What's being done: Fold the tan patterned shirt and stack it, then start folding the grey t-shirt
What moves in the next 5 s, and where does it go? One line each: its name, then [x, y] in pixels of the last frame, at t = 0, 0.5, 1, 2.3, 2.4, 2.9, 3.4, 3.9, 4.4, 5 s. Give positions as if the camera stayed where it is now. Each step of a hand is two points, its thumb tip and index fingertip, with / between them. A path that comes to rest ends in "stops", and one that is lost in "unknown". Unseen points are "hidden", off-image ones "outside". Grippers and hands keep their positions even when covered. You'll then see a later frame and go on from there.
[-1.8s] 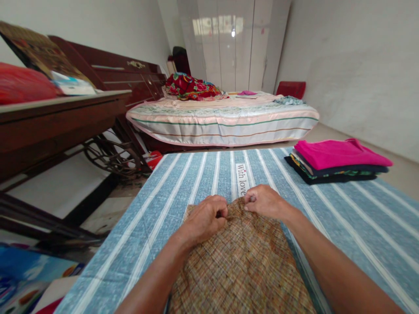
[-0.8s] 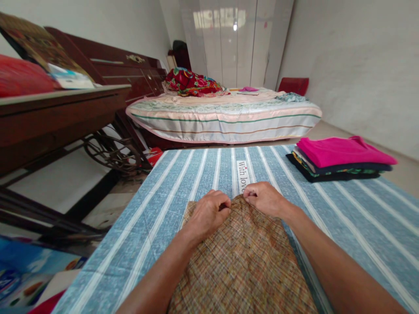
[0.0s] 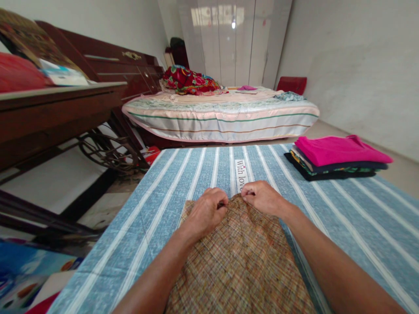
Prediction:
left hand: [221, 210]/[226, 210] [225, 213]/[227, 212] [224, 208]/[227, 211] [216, 211]/[220, 207] [215, 212]/[220, 208] [214, 210]/[215, 212] [214, 211]/[213, 212] [207, 213]/[204, 213] [219, 205]/[206, 217] [203, 211]/[206, 213]
right hand: [248, 198]/[244, 203] [248, 199]/[244, 203] [248, 198]/[249, 196] [234, 208]/[233, 210] [235, 206]/[234, 210] [235, 208]/[237, 208] [237, 205]/[242, 208] [236, 211]/[238, 212] stops

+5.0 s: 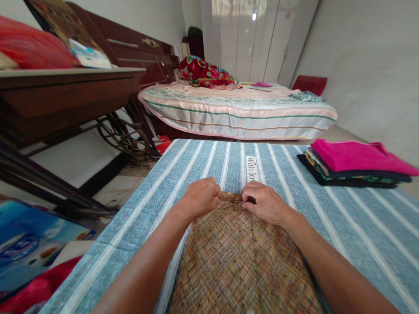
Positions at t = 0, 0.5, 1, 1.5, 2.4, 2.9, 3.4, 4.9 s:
left hand: [213, 200]/[216, 203] [221, 198]/[219, 206] [226, 199]/[223, 200] [220, 217]/[220, 216] [220, 213]/[218, 217] [223, 201]/[225, 204] [232, 201]/[235, 201] [244, 193]/[244, 184]
right hand: [246, 204]/[248, 206] [246, 202]/[247, 204] [244, 204]/[243, 203] [245, 204]/[244, 204] [247, 210]/[247, 210] [246, 210]/[247, 216] [249, 211]/[248, 217] [242, 202]/[242, 201]

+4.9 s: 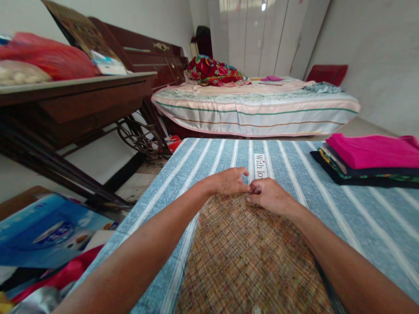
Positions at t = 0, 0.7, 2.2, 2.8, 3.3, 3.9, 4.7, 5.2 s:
tan plaid shirt: [253, 256] [253, 258] [254, 274] [250, 281] [255, 288] stops
left hand: [250, 191]/[251, 181] [220, 198]/[218, 190] [253, 281]/[241, 235] outside/[277, 259] outside/[275, 257] outside/[275, 259] [229, 274]/[218, 239] [239, 304]/[232, 258]
right hand: [249, 199]/[249, 198] [253, 200]/[253, 199] [249, 198]/[255, 195] [268, 194]/[258, 187] [272, 231]/[264, 226] [257, 224]/[255, 207] [253, 282]/[255, 241] outside

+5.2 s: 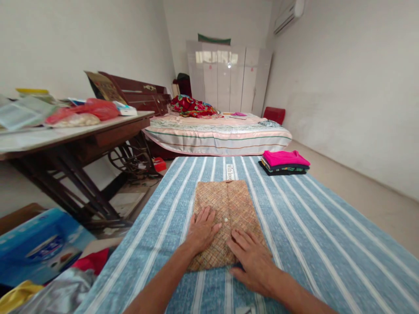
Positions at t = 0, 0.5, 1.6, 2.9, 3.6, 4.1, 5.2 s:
tan plaid shirt: [225, 221] [225, 221] [227, 220] [225, 196] [224, 199] [223, 197] [223, 195]
left hand: [218, 224]/[215, 212] [229, 221]/[230, 210] [252, 215]/[255, 212] [202, 187]/[210, 192] [204, 194]/[205, 192] [201, 199]/[200, 200] [195, 212]/[195, 213]
right hand: [231, 271]/[225, 241] [238, 263]/[228, 242] [232, 252]/[223, 247] [223, 182]/[218, 185] [225, 182]/[228, 180] [236, 182]/[239, 181] [244, 186]/[246, 195]

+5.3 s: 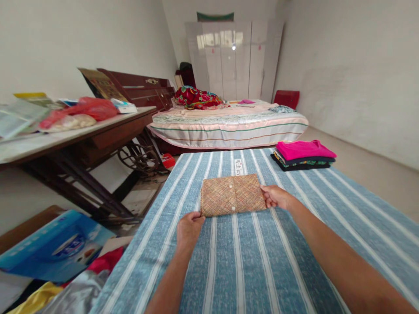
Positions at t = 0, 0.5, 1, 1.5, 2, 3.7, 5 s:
left hand: [203, 218]/[202, 216] [201, 214]/[203, 219] [201, 214]/[203, 218] [207, 215]/[205, 217] [208, 215]/[205, 219] [207, 207]/[202, 211] [202, 209]/[200, 208]
right hand: [258, 187]/[260, 198] [265, 205]/[260, 200] [263, 202]/[264, 202] [263, 208]/[263, 209] [261, 208]/[262, 210] [259, 200]/[266, 204] unknown

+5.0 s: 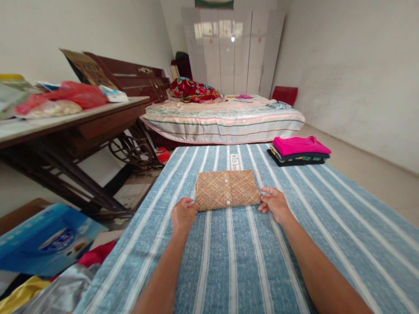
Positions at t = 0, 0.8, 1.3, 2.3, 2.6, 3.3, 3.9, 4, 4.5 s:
tan plaid shirt: [227, 190] [225, 191] [225, 191] [225, 191] [227, 193] [227, 193] [227, 188] [230, 198] [235, 254]
left hand: [196, 203]/[194, 202] [228, 185]/[220, 177] [221, 182]/[215, 175] [214, 180]/[210, 178] [216, 180]/[214, 180] [215, 182]/[212, 180] [211, 185]/[207, 183] [210, 202]/[211, 204] [218, 310]/[226, 302]

